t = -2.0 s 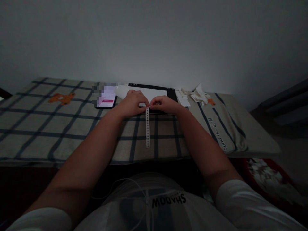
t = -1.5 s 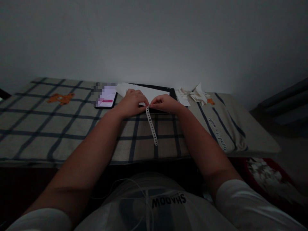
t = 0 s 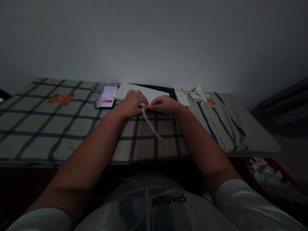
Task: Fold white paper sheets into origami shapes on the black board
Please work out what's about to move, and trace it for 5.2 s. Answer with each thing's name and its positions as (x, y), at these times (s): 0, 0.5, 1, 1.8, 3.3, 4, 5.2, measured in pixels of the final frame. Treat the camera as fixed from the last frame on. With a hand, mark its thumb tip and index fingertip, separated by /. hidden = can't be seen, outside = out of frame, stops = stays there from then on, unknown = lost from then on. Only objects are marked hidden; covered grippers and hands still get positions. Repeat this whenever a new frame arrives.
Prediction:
white paper sheet: (142, 96) (142, 96) (141, 96) (140, 95) (137, 94) (136, 94) (135, 93)

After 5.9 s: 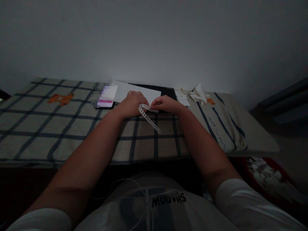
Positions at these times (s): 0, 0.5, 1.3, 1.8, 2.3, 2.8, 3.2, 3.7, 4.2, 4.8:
white paper sheet: (135, 93) (136, 94) (124, 80) (127, 79) (128, 78) (126, 78) (125, 78) (124, 77) (126, 74) (128, 74)
perforated paper strip: (146, 116) (144, 117) (161, 109) (160, 110) (160, 112) (167, 111) (166, 113) (162, 117) (168, 117) (156, 114)
left hand: (147, 108)/(147, 109) (148, 106)/(147, 101) (152, 99)/(145, 106) (148, 101)/(145, 107) (150, 103)/(145, 108) (148, 102)/(145, 107) stops
right hand: (151, 109)/(151, 110) (151, 107)/(152, 107) (150, 98)/(151, 99) (150, 100)/(151, 102) stops

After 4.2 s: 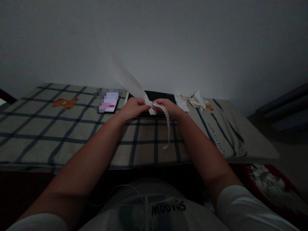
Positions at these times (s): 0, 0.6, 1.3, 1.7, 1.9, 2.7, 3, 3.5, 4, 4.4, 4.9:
white paper sheet: (129, 81) (131, 81) (132, 82) (133, 81) (133, 81) (132, 81) (130, 81) (126, 80) (130, 103) (130, 103) (144, 104)
perforated paper strip: (168, 122) (157, 119) (165, 119) (162, 121) (169, 122) (171, 124) (168, 122) (169, 122) (167, 120) (171, 131) (171, 129)
left hand: (150, 108)/(146, 111) (150, 107)/(145, 110) (150, 107)/(147, 110) (150, 107)/(146, 110) (149, 106)/(146, 110) (149, 106)/(146, 110) (150, 107)/(147, 110) (150, 105)/(147, 108) (161, 110)/(165, 115) (146, 116)/(146, 115) (160, 123)/(161, 115)
right hand: (151, 109)/(152, 108) (152, 108)/(152, 107) (151, 106)/(153, 107) (150, 107)/(153, 108) (150, 108)/(153, 108) (150, 107)/(152, 108) (150, 107)/(154, 108) (153, 103)/(156, 106) (156, 101)/(158, 101) (155, 115)/(154, 114) (162, 111)/(161, 111)

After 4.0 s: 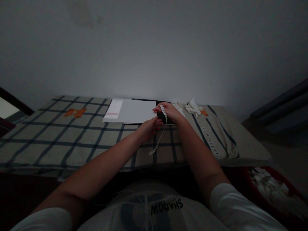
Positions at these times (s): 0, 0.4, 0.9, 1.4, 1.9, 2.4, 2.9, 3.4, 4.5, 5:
white paper sheet: (132, 111) (132, 111) (144, 112) (147, 114) stops
perforated paper strip: (165, 125) (169, 135) (169, 133) (166, 112) (156, 118) (162, 121) (158, 118) stops
left hand: (159, 117)/(163, 121) (147, 123)/(147, 121) (159, 128)/(160, 121) (172, 124)/(169, 125) (163, 107)/(166, 109) (168, 110)/(165, 109) (160, 102)/(158, 101) (158, 100)/(156, 100) (156, 101)/(153, 103) (154, 102)/(146, 97)
right hand: (155, 109)/(156, 109) (155, 121)/(153, 120) (161, 117)/(160, 117) (170, 102)/(168, 103) (161, 118)/(161, 119) (158, 121)/(158, 122) (157, 127)/(156, 128) (160, 126)/(157, 129) (156, 130)/(157, 131) (156, 130)/(158, 132)

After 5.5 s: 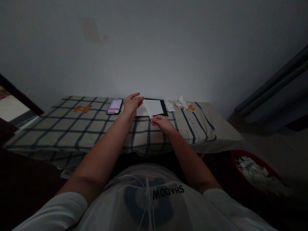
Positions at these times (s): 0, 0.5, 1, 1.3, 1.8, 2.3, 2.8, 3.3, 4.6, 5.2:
perforated paper strip: (147, 109) (146, 109) (146, 110) (145, 111) (144, 111) (146, 116) (152, 117) (152, 117) (157, 116) (156, 117)
left hand: (144, 97)/(140, 94) (141, 99)/(137, 96) (140, 103)/(136, 99) (139, 104)/(135, 101) (138, 106)/(134, 102) (145, 108)/(143, 102) (154, 112)/(153, 104) (156, 114)/(154, 105) (158, 120)/(156, 121) (157, 117)/(155, 118)
right hand: (150, 119)/(152, 121) (151, 119)/(153, 118) (151, 119)/(151, 117) (151, 121)/(150, 117) (152, 120)/(149, 119) (150, 121)/(145, 121) (154, 115)/(151, 108) (155, 113)/(154, 111) (159, 111)/(158, 111) (158, 111)/(156, 112)

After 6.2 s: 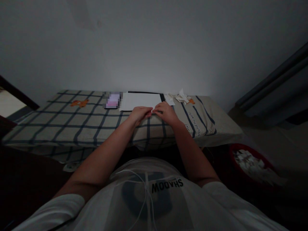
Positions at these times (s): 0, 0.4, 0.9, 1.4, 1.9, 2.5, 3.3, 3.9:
right hand: (152, 113)/(152, 114) (155, 108)/(155, 108) (156, 109)/(155, 111) (157, 110)/(156, 112) (159, 107)/(158, 108) (159, 108)/(157, 110) (156, 107)/(155, 108) (157, 107)/(156, 108)

